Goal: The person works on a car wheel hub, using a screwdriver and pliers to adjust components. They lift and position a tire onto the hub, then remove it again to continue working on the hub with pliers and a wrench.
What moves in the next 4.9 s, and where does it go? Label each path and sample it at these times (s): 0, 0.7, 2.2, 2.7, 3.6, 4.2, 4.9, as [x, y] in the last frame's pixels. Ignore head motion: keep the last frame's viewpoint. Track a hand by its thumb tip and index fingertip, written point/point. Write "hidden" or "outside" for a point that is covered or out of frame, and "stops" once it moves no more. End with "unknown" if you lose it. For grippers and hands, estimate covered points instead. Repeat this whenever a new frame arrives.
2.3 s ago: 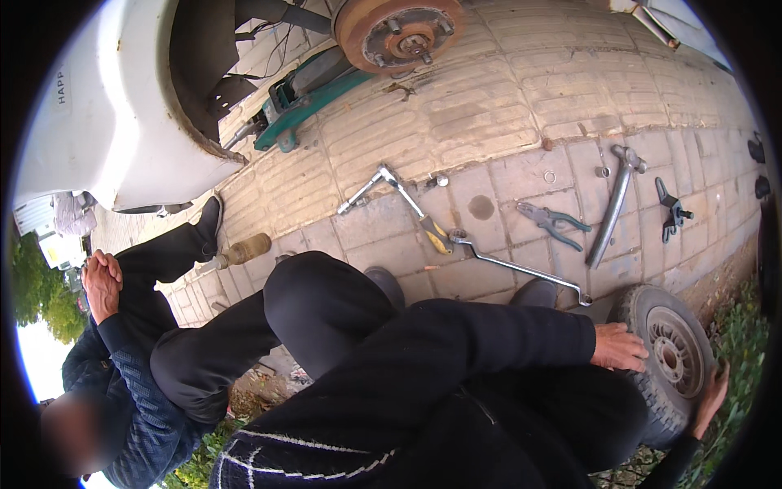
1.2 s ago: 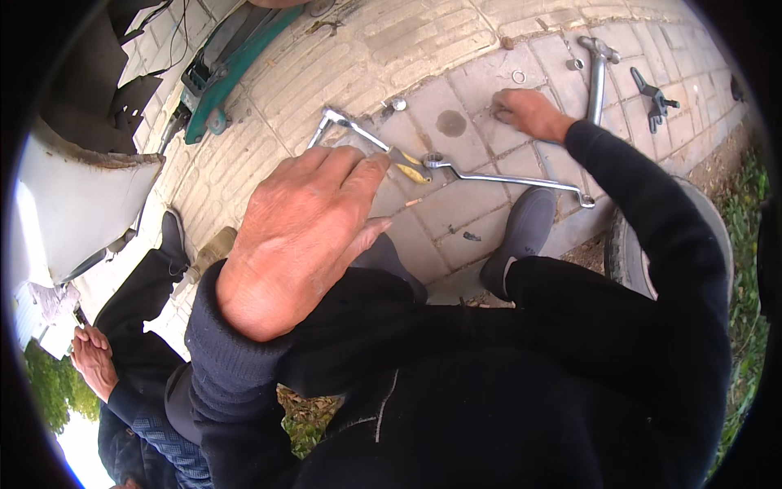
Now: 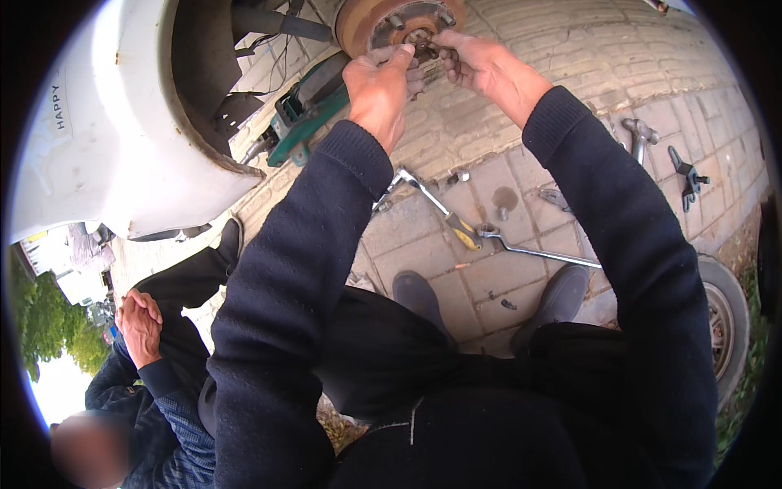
teal-handled pliers: [553, 198] [553, 198] [553, 198] [570, 202] [538, 144] [458, 80] [450, 87]
left hand: [409, 47]/[409, 52] [409, 49]/[404, 50] [412, 50]/[401, 46] [408, 47]/[394, 45] [417, 48]/[406, 41] stops
right hand: [428, 37]/[430, 45] [430, 40]/[432, 40] [449, 41]/[450, 52] [580, 225]/[588, 196] [550, 189]/[552, 192] [512, 102]/[524, 101] [488, 107]/[505, 126]

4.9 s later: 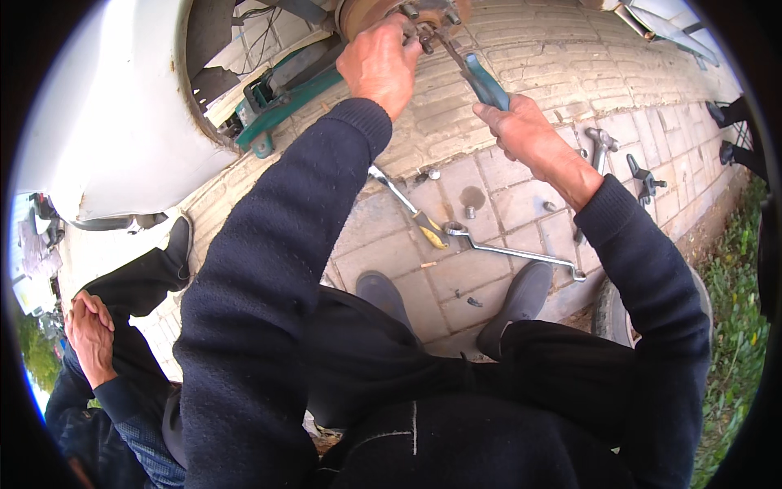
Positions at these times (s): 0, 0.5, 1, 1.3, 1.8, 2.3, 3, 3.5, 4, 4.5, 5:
teal-handled pliers: [477, 73] [504, 89] [488, 71] [480, 71] [480, 75] [488, 77] [490, 83] [491, 83] [491, 82] [491, 85] [500, 82]
right hand: [475, 105]/[488, 125] [505, 116]/[518, 134] [490, 101]/[507, 110] [480, 105]/[499, 121] [475, 108]/[490, 116] [479, 108]/[492, 118] [470, 114]/[474, 123] [476, 114]/[484, 121] [477, 113]/[478, 124] [466, 109]/[471, 126] [471, 105]/[484, 122]

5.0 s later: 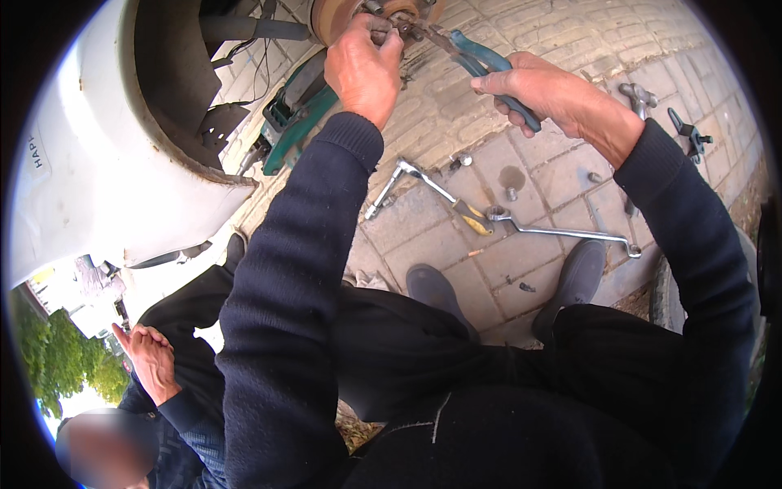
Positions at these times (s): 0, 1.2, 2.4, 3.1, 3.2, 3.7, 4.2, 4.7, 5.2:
left hand: [398, 34]/[387, 32] [394, 35]/[384, 33] [391, 36]/[379, 36] [369, 30]/[348, 30] [364, 24]/[340, 25] [389, 36]/[400, 50] [395, 30]/[409, 39] [398, 28]/[408, 35] [391, 30]/[405, 38]
right hand: [473, 86]/[494, 100] [469, 86]/[475, 97] [470, 79]/[485, 93] [472, 84]/[495, 96] [472, 81]/[496, 94] [472, 64]/[496, 83] [473, 87]/[490, 99] [460, 85]/[471, 102] [468, 83]/[495, 106]

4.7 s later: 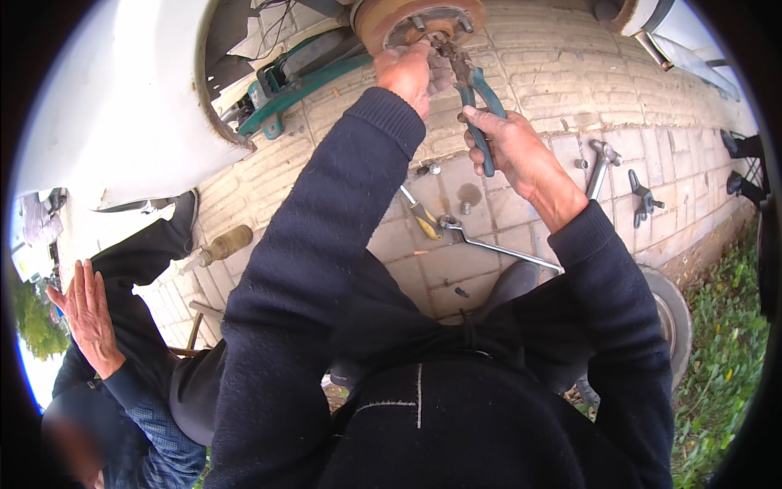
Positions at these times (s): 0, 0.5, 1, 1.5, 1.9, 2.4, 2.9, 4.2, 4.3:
teal-handled pliers: [474, 93] [484, 97] [481, 99] [478, 80] [481, 78] [474, 80] [477, 92] [470, 102] [470, 102]
left hand: [426, 40]/[430, 48] [419, 39]/[427, 49] [477, 67]/[474, 92] [506, 83]/[486, 104] [504, 77]/[490, 95] [503, 86]/[475, 97] [498, 83]/[493, 110] [418, 41]/[415, 47] [419, 41]/[416, 46]
right hand: [464, 110]/[466, 126] [472, 112]/[486, 136] [472, 118]/[476, 130] [480, 127]/[484, 129] [484, 117]/[486, 126] [476, 127]/[484, 133] [475, 121]/[474, 134] [466, 112]/[460, 126] [466, 111]/[460, 125]

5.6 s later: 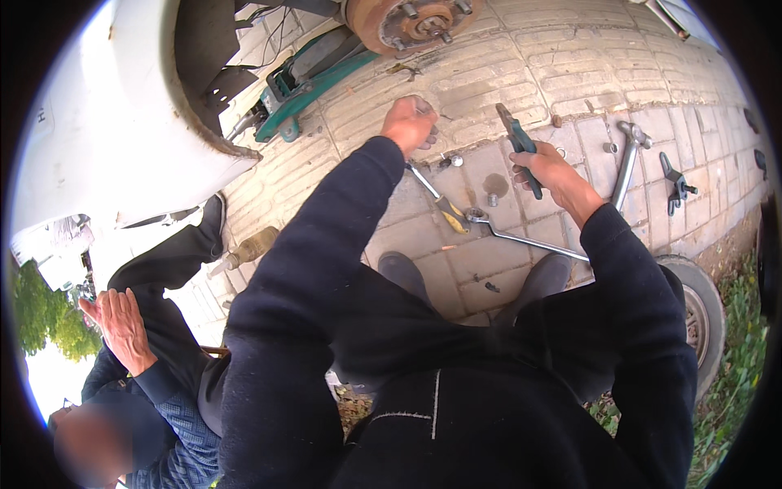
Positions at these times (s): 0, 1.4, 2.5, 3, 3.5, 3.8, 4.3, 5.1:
long offset ring wrench: [533, 242] [533, 240] [583, 178] [569, 185] [436, 153] [372, 135] [319, 133] [337, 126]
left hand: [439, 113]/[434, 115] [428, 122]/[426, 122] [435, 16]/[442, 29] [425, 17]/[436, 27] [423, 187]/[419, 203] [343, 184]/[331, 195] [249, 199]/[237, 199] [276, 191]/[266, 184]
right hand: [507, 149]/[507, 157] [538, 249]/[539, 240] [578, 134]/[592, 176] [559, 140]/[574, 181] [484, 77]/[453, 131] [427, 81]/[380, 126] [400, 66]/[338, 100] [399, 71]/[344, 109]

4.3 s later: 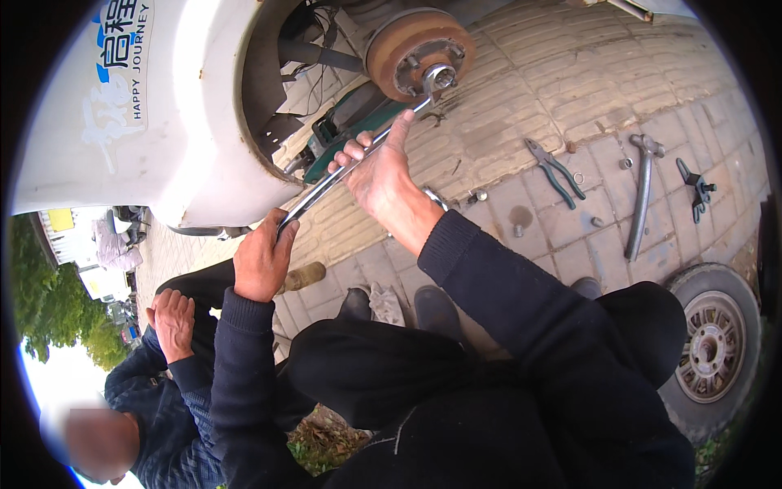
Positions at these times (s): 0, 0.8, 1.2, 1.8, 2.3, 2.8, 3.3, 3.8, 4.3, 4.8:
long offset ring wrench: [349, 165] [370, 163] [389, 163] [464, 190] [533, 178] hidden hidden hidden hidden hidden
left hand: [295, 222]/[286, 222] [320, 222]/[311, 216] [357, 215]/[351, 213] [433, 259]/[431, 259] [393, 106]/[371, 96] [398, 62]/[369, 40] [397, 63]/[370, 42] unknown
right hand: [416, 111]/[368, 142] [417, 116]/[375, 151] [416, 119]/[389, 151] [456, 136]/[469, 168] [510, 168]/[522, 165] [452, 67]/[433, 92] [444, 67]/[447, 79] [447, 71]/[434, 92] [450, 70]/[421, 85] [447, 71]/[425, 83]

